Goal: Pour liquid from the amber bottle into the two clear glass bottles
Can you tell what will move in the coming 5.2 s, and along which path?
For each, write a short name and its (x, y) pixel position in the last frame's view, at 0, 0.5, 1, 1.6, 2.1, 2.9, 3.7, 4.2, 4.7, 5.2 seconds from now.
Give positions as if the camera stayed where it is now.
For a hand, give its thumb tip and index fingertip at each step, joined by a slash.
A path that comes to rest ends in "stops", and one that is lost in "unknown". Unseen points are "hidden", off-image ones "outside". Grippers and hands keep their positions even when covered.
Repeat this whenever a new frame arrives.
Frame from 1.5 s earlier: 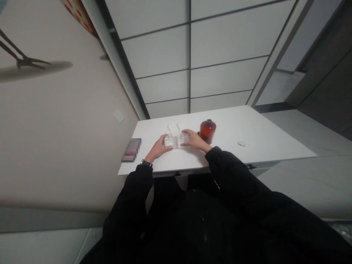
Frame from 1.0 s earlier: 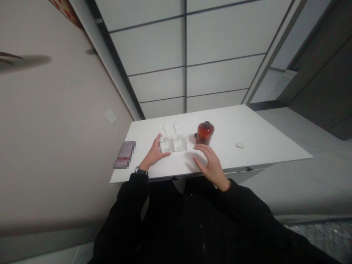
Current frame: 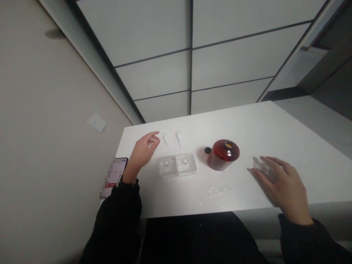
white spray pump cap: (166, 139) (165, 136) (156, 148) (166, 162) stops
left hand: (159, 141)/(160, 134) (166, 133)/(163, 132) (159, 153)/(153, 142) (170, 166)/(165, 157) (173, 172)/(166, 156) (174, 171)/(171, 160) (174, 171)/(171, 159) (171, 167)/(165, 159) (172, 167)/(165, 159) (171, 165)/(168, 160)

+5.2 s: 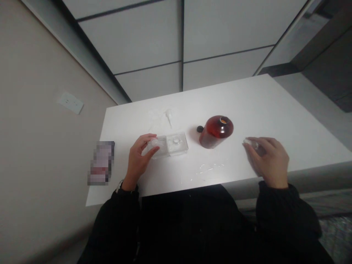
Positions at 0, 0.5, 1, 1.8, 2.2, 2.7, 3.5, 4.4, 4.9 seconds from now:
crumpled white tissue: (250, 143) (252, 141) (252, 141) (250, 140) (249, 142) (254, 142) (171, 178) (228, 152) (230, 152)
right hand: (246, 142)/(248, 139) (246, 142)/(249, 138) (247, 142)/(250, 138) (246, 142)/(249, 136) (248, 142)/(249, 138) (251, 144)/(254, 136) (173, 186)/(168, 184) (231, 156)/(228, 152) (231, 155)/(230, 150)

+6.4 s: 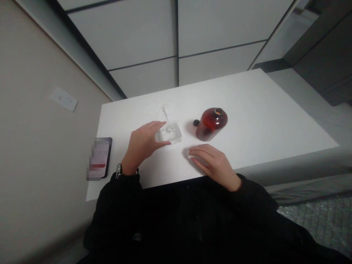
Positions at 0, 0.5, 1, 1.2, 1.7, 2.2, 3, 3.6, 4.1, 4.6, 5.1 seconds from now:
clear square glass bottle: (157, 136) (154, 134) (153, 135) (153, 135) (153, 137) (153, 137) (154, 136) (157, 138) (159, 139) (154, 146) (154, 146)
crumpled white tissue: (191, 155) (168, 151) (174, 147) (165, 152) (199, 146) (197, 150) (205, 153) (236, 140) (232, 141) (235, 136) (236, 136)
left hand: (171, 142)/(166, 124) (168, 141)/(162, 123) (167, 141)/(161, 122) (167, 141)/(160, 122) (166, 140)/(161, 124) (165, 141)/(161, 124) (164, 139)/(161, 123) (168, 142)/(165, 127) (170, 146)/(167, 129) (159, 113)/(158, 100) (168, 107)/(164, 104)
right hand: (192, 159)/(186, 155) (170, 158)/(164, 158) (180, 157)/(169, 151) (171, 163)/(162, 159) (202, 156)/(196, 150) (205, 159)/(195, 153) (210, 163)/(202, 157) (243, 148)/(236, 135) (235, 146)/(233, 134) (236, 140)/(234, 132) (234, 141)/(233, 132)

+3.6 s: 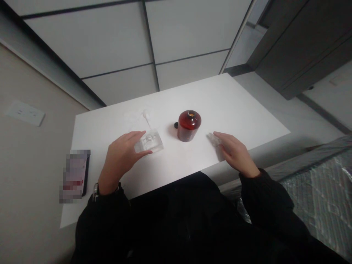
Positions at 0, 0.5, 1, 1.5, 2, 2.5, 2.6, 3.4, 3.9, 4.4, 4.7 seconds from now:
clear square glass bottle: (139, 145) (142, 146) (137, 154) stops
white spray pump cap: (146, 117) (146, 117) (146, 117) (144, 115) (138, 97) (143, 126) (144, 130) (151, 138) (151, 140) stops
crumpled white tissue: (213, 139) (210, 139) (212, 135) (213, 134) (211, 134) (213, 135) (212, 134) (217, 131) stops
left hand: (151, 149)/(146, 133) (153, 151)/(149, 135) (137, 121)/(136, 108) (149, 114)/(145, 110) (144, 101)/(140, 94) (144, 131)/(139, 119) (146, 136)/(142, 124) (151, 142)/(155, 124) (149, 144)/(154, 116) (154, 145)/(151, 109) (153, 147)/(155, 113)
right hand: (220, 145)/(212, 134) (213, 144)/(210, 133) (213, 138)/(211, 131) (212, 139)/(210, 131) (213, 138)/(210, 131) (212, 138)/(210, 132) (212, 137)/(210, 132) (220, 130)/(216, 126) (214, 136)/(212, 129) stops

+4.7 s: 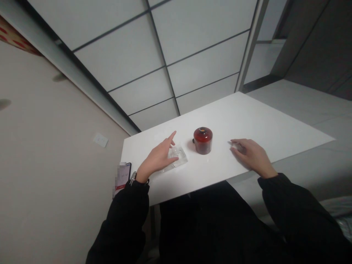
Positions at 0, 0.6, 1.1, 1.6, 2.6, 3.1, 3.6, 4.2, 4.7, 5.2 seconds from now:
crumpled white tissue: (233, 144) (233, 145) (233, 144) (232, 145) (229, 146) (228, 146) stops
black bottle cap: (194, 141) (194, 141) (194, 141) (194, 141) (194, 141) (194, 141) (194, 141) (194, 141) (194, 141) (197, 130)
left hand: (176, 156)/(176, 131) (178, 158)/(178, 136) (177, 154)/(174, 148) (177, 153)/(177, 150) (178, 155)/(174, 149) (177, 152)/(174, 150) (178, 152)/(175, 150) (177, 166)/(175, 149) (179, 167)/(175, 152) (179, 167)/(174, 153)
right hand: (233, 147)/(230, 142) (232, 148)/(230, 143) (233, 148)/(230, 143) (232, 148)/(230, 143) (231, 151)/(228, 143) (230, 150)/(227, 143) (230, 151)/(227, 144) (232, 143)/(229, 137) (201, 144)/(191, 139) (196, 131)/(198, 130)

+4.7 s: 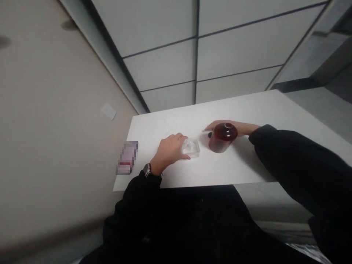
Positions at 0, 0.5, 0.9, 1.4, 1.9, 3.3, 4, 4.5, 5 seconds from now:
black bottle cap: (210, 134) (219, 123) (233, 123) (226, 132) (227, 130) (219, 131) (216, 133) stops
large amber bottle: (223, 137) (223, 137) (223, 137) (223, 137) (219, 140) (214, 141) stops
left hand: (188, 158)/(187, 142) (188, 158)/(186, 142) (187, 156)/(186, 141) (187, 155)/(185, 140) (185, 157)/(186, 139) (183, 159)/(170, 127) (181, 156)/(176, 141) stops
right hand: (217, 139)/(207, 132) (216, 124)/(217, 123) (232, 126)/(230, 120) (225, 133)/(220, 129) (221, 138)/(222, 121) (215, 137)/(210, 125) (212, 138)/(212, 124) (181, 165)/(175, 152) (187, 165)/(183, 161)

